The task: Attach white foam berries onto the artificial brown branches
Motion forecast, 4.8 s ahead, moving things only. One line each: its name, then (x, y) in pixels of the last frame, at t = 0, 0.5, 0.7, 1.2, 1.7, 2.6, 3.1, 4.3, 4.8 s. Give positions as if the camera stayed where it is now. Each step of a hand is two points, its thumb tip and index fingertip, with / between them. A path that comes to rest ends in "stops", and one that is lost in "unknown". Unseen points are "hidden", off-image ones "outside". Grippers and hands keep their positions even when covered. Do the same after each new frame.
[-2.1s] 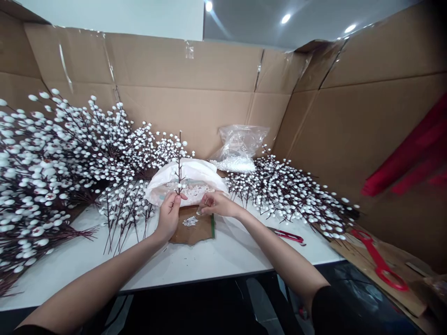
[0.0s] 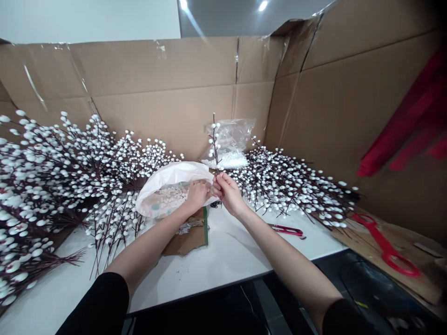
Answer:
brown branch with white berries: (217, 167) (202, 177) (193, 184) (189, 191) (190, 196) (189, 200) stops
white foam berry: hidden (191, 195) (186, 202) (187, 204) (186, 204) (188, 208) stops
left hand: (211, 191)/(211, 189) (189, 197)/(190, 193) (185, 203)/(184, 200) (184, 205)/(185, 202) (184, 206)/(184, 203) (186, 208)/(188, 205) stops
right hand: (217, 175)/(217, 182) (203, 189)/(207, 197) (196, 198)/(199, 206) (190, 204)/(198, 210) (192, 206)/(198, 212) (191, 210)/(197, 217) (192, 210)/(201, 216) (193, 213)/(202, 218) (192, 211)/(195, 214)

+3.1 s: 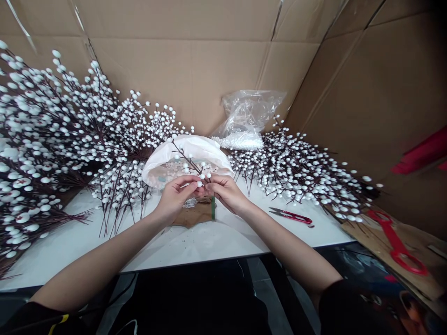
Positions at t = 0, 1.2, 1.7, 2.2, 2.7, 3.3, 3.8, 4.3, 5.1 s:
right hand: (206, 186)/(214, 193) (205, 189)/(215, 195) (205, 187)/(208, 190) (205, 186)/(205, 189) (205, 188)/(207, 192) (205, 188)/(208, 192) (205, 188)/(208, 192) (205, 187)/(204, 189) (205, 187)/(203, 189)

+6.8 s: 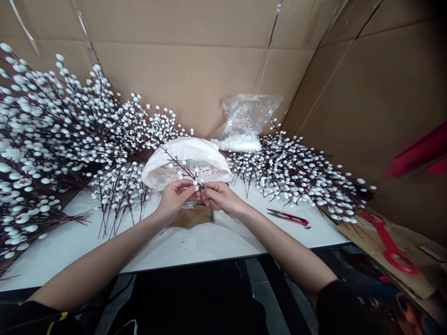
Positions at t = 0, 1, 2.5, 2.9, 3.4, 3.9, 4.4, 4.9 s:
brown branch with white berries: (197, 182) (198, 183) (198, 203) (220, 183) (232, 179) (228, 180) (213, 188) (210, 189)
left hand: (197, 186)/(194, 185) (198, 188)/(196, 188) (205, 198)/(201, 204) (196, 177)/(199, 181) (213, 171)/(210, 171) (212, 172)/(212, 174) (197, 184)/(193, 178) (200, 187)/(192, 184)
right hand: (202, 194)/(207, 199) (200, 193)/(202, 199) (199, 194)/(194, 191) (220, 168)/(221, 172) (227, 162)/(223, 166) (223, 166)/(219, 170) (205, 182)/(207, 184) (202, 184)/(207, 189)

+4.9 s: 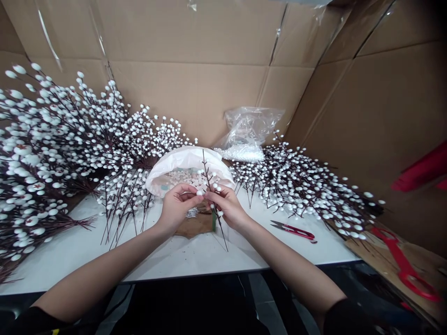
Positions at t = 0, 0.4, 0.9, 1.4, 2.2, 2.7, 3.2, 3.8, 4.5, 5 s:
brown branch with white berries: (213, 198) (211, 199) (211, 199) (214, 200) (216, 205) (216, 207) (215, 207) (214, 208) (215, 206) (215, 214)
white foam berry: (200, 193) (200, 192) (200, 192) (199, 190) (201, 194) (200, 195) (200, 197) (200, 198) (200, 198) (205, 206)
left hand: (203, 196)/(195, 193) (204, 196)/(195, 195) (204, 196)/(194, 195) (201, 195)/(196, 190) (202, 197)/(200, 191) (201, 197)/(200, 193) (202, 200)/(202, 195) (202, 202)/(202, 197) (204, 202)/(201, 196) (207, 209)/(206, 203)
right hand: (205, 193)/(211, 198) (204, 193)/(214, 199) (204, 194)/(214, 200) (207, 196)/(213, 201) (207, 201)/(211, 202) (208, 200)/(210, 205) (206, 202)/(207, 203) (205, 202)/(207, 203) (212, 188)/(207, 190) (213, 194)/(207, 186)

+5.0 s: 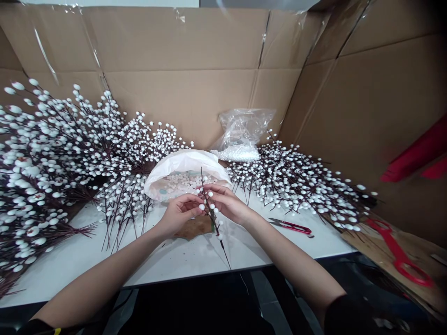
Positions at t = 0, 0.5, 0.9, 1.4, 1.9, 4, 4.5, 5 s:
brown branch with white berries: (211, 214) (210, 217) (225, 209) stops
left hand: (204, 210)/(203, 204) (205, 212)/(204, 206) (194, 200)/(199, 198) unknown
right hand: (208, 194)/(203, 188) (206, 200)/(204, 200) (213, 188)/(215, 192) (214, 183)/(219, 192) (212, 187)/(218, 196) (208, 194)/(211, 195) (211, 190)/(213, 190) (211, 190)/(215, 191)

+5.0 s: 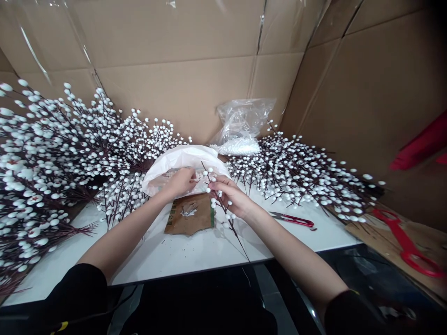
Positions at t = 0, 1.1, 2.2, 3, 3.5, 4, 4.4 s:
brown branch with white berries: (223, 207) (217, 211) (217, 213) (216, 213) stops
left hand: (195, 182)/(195, 181) (196, 193)/(194, 188) (198, 196)/(197, 192) stops
right hand: (208, 186)/(212, 186) (201, 194)/(202, 196) (202, 198)/(200, 198) stops

